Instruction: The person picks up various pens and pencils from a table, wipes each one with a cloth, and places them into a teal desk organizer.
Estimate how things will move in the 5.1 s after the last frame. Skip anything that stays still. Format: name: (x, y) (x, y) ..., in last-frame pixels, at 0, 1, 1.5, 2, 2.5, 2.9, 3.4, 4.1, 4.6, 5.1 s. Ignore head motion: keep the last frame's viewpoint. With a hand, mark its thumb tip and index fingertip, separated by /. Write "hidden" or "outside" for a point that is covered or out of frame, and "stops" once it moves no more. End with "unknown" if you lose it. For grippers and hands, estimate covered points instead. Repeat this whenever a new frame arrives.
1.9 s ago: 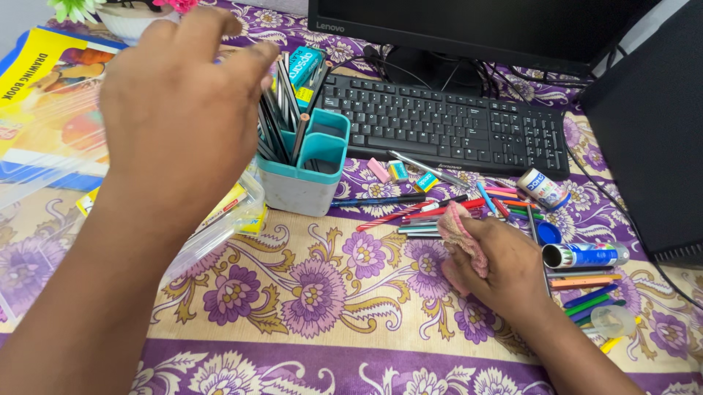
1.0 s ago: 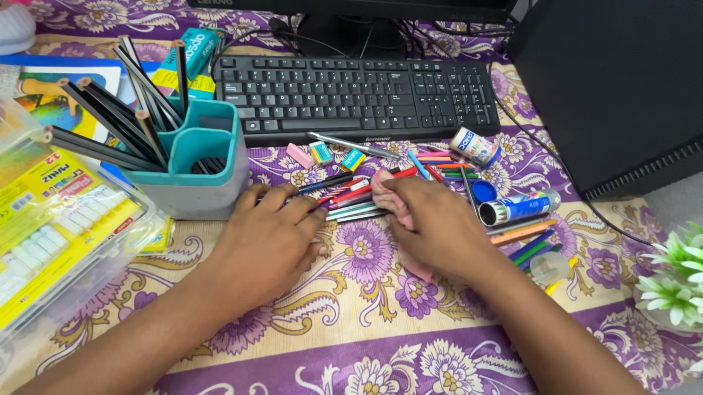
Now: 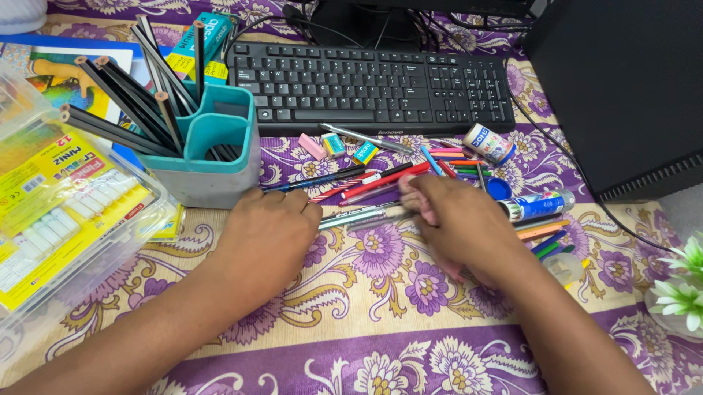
pink cloth: (423, 214) (363, 227) (406, 250) (417, 235) (414, 239) (413, 239) (426, 219) (438, 211) (362, 215) (412, 213)
black and silver striped pencil: (368, 221) (472, 221) (367, 216) outside (35, 37) (113, 47) hidden hidden hidden hidden
black and silver striped pencil: (357, 210) (357, 210) (357, 210) (357, 210) (357, 210) (357, 210) (357, 210) (347, 213) (440, 214) (379, 229)
left hand: (289, 252)/(306, 222) (358, 253)/(344, 256) (308, 230)/(318, 218) outside outside (35, 44)/outside (288, 172)/(288, 159) (301, 240)/(301, 225) (346, 247)/(340, 241) (344, 250)/(328, 245)
right hand: (418, 222)/(411, 182) (370, 256)/(366, 218) (396, 232)/(401, 203) (411, 203)/(411, 191) (403, 209)/(407, 194) (400, 214)/(404, 197) (418, 191)/(428, 174) (429, 180)/(443, 159) (363, 243)/(361, 206) (402, 217)/(410, 191)

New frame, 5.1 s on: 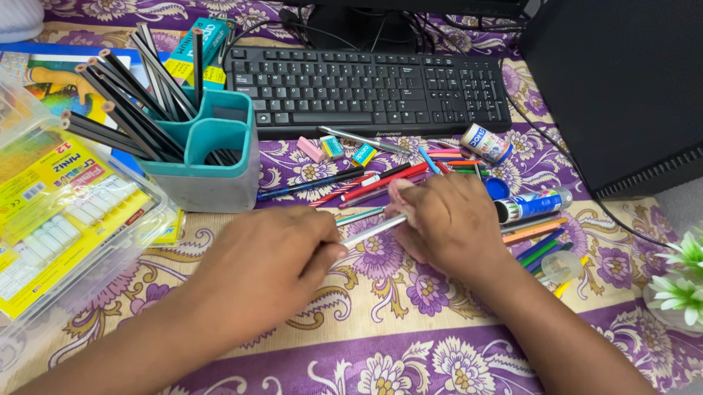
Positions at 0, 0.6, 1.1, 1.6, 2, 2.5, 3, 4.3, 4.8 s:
pink cloth: (406, 214) (416, 212) (416, 217) (417, 217) (414, 218) (418, 214) (458, 192) (406, 321) (373, 272)
black and silver striped pencil: (373, 230) (9, 33) outside hidden hidden hidden hidden hidden hidden
teal and white striped pencil: (354, 218) (354, 218) (354, 218) (354, 218) (354, 218) (354, 218) (335, 225) (370, 280) (362, 273)
left hand: (339, 252)/(324, 247) outside outside (115, 108)/(134, 106) (38, 130)/(68, 122) (174, 123)/(181, 113) (251, 255)/(262, 248) (340, 280)/(343, 253) (340, 279)/(342, 261)
right hand: (396, 218)/(403, 192) (412, 193)/(428, 172) (409, 198)/(425, 172) (409, 202)/(422, 176) (408, 201)/(420, 176) (413, 201)/(426, 177) (484, 158)/(489, 138) (401, 286)/(344, 264) (370, 286)/(366, 264)

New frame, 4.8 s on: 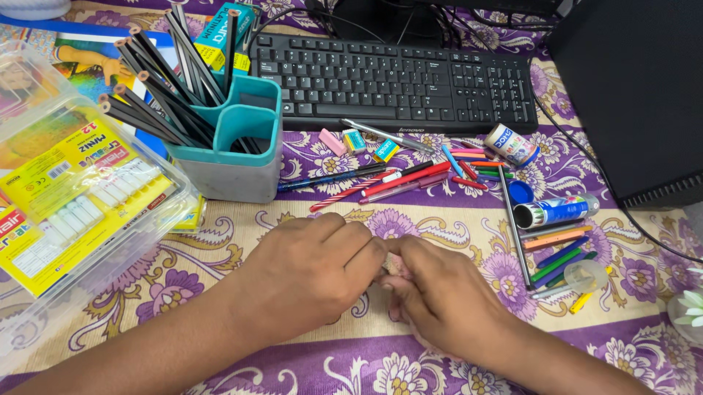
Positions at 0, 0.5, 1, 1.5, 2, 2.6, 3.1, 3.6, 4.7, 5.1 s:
pink cloth: (395, 269) (485, 251) (422, 203) (423, 215) (429, 222) (427, 226) (426, 224) (452, 215) (484, 256) (460, 269)
teal and white striped pencil: (384, 269) (376, 258) (375, 225) (355, 214) (12, 1) (165, 94) (178, 93) stops
left hand: (365, 273)/(369, 256) (370, 250)/(353, 260) (331, 223)/(309, 229) (290, 224)/(266, 211) outside (112, 51)/(124, 25) (133, 64)/(157, 34) (348, 238)/(362, 187) (319, 237)/(361, 196) (326, 240)/(367, 200)
right hand: (391, 283)/(388, 260) (393, 266)/(387, 237) (421, 225)/(417, 202) (425, 225)/(415, 196) (422, 216)/(428, 190) (418, 219)/(425, 193) (415, 221)/(423, 192) (442, 193)/(452, 157) (372, 279)/(363, 231) (394, 294)/(379, 234)

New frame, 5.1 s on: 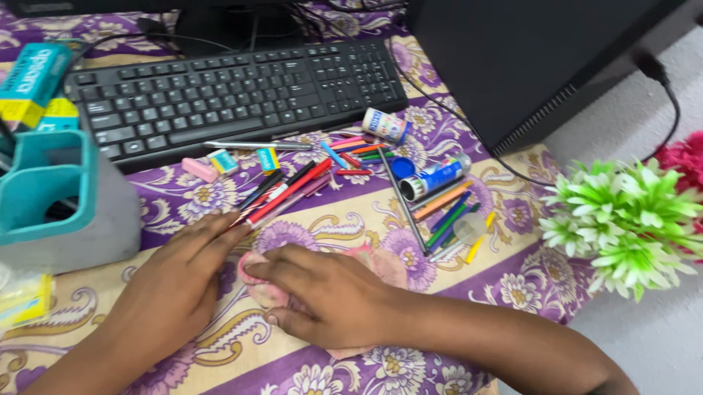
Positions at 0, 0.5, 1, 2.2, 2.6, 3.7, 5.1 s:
pink cloth: (341, 274) (373, 274) (376, 272) (302, 286) (343, 269) (335, 227) (300, 317)
black and silver striped pencil: (403, 201) (403, 201) (408, 220) (248, 269) (316, 261) (283, 216) (203, 272)
left hand: (207, 280)/(241, 227) (342, 215)/(374, 195) (382, 185)/(393, 181) (222, 291)/(227, 282) (237, 303)/(232, 320) (213, 282)/(216, 280) (198, 280)/(203, 264)
right hand: (278, 320)/(249, 263) (271, 329)/(257, 301) (274, 326)/(260, 299) (280, 267)/(249, 241) (247, 304)/(211, 277) (358, 157)/(328, 165) (267, 281)/(260, 268)

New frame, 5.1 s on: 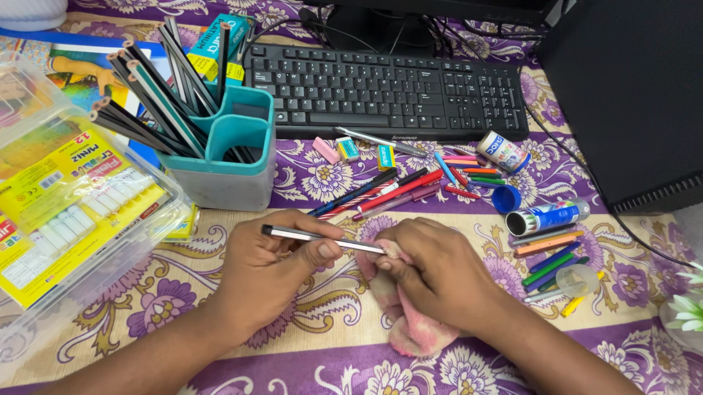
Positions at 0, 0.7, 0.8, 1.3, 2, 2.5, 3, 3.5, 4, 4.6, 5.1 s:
pink cloth: (412, 307) (424, 268) (421, 267) (454, 260) (433, 256) (447, 250) (499, 229) (449, 299) (442, 295) (434, 266) (417, 277)
black and silver striped pencil: (335, 241) (339, 231) (339, 233) (408, 233) outside (167, 15) hidden hidden hidden hidden hidden
blue pen with black cap: (353, 193) (353, 193) (353, 193) (353, 193) (353, 193) (353, 193) (353, 193) (363, 190) (362, 188) (390, 251) (383, 258)
left hand: (335, 248)/(338, 235) (328, 241)/(327, 232) (328, 245)/(327, 234) (333, 257)/(335, 243) (174, 51)/(162, 36) (191, 78)/(169, 60) (194, 34)/(199, 16) (319, 228)/(323, 215) (331, 221)/(318, 213) (368, 287)/(360, 279) (369, 279)/(366, 268)
right hand: (385, 265)/(381, 252) (436, 234)/(414, 206) (444, 230)/(420, 207) (500, 197)/(476, 188) (459, 196)/(445, 187) (481, 185)/(471, 175) (558, 174)/(561, 174) (408, 273)/(394, 229) (400, 249)/(387, 218) (419, 221)/(396, 196) (396, 253)/(379, 228)

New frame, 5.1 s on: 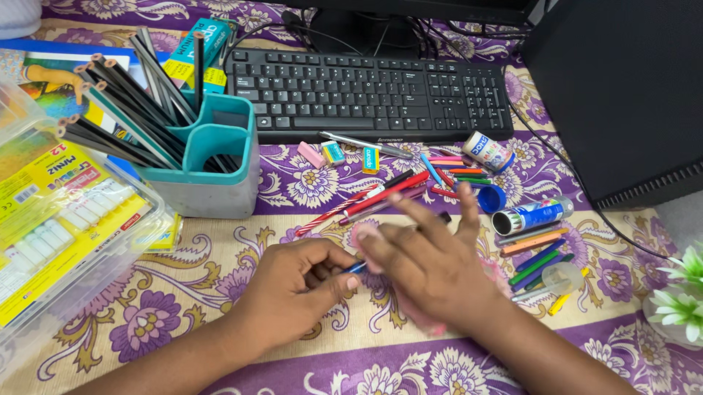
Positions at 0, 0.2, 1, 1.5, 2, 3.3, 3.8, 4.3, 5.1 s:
pink cloth: (401, 280) (432, 260) (436, 271) (420, 297) (400, 321) (412, 319) (423, 300) (426, 296) (435, 278)
blue pen with black cap: (368, 261) (377, 242) (391, 235) (390, 247) (405, 248) (322, 250) (227, 233) (135, 123) (228, 139)
left hand: (354, 282)/(351, 272) (344, 273)/(344, 265) (347, 278)/(343, 271) (357, 291)/(347, 281) (356, 278)/(361, 284) (325, 237)/(310, 268) (274, 241)/(260, 214) (149, 122)/(125, 114) (217, 154)/(212, 124)
right hand: (380, 256)/(362, 232) (416, 223)/(403, 193) (439, 212)/(408, 191) (443, 224)/(396, 222) (393, 266)/(368, 257) (388, 297)/(371, 231) (407, 250)/(399, 211) (403, 238)/(404, 206) (421, 213)/(428, 187)

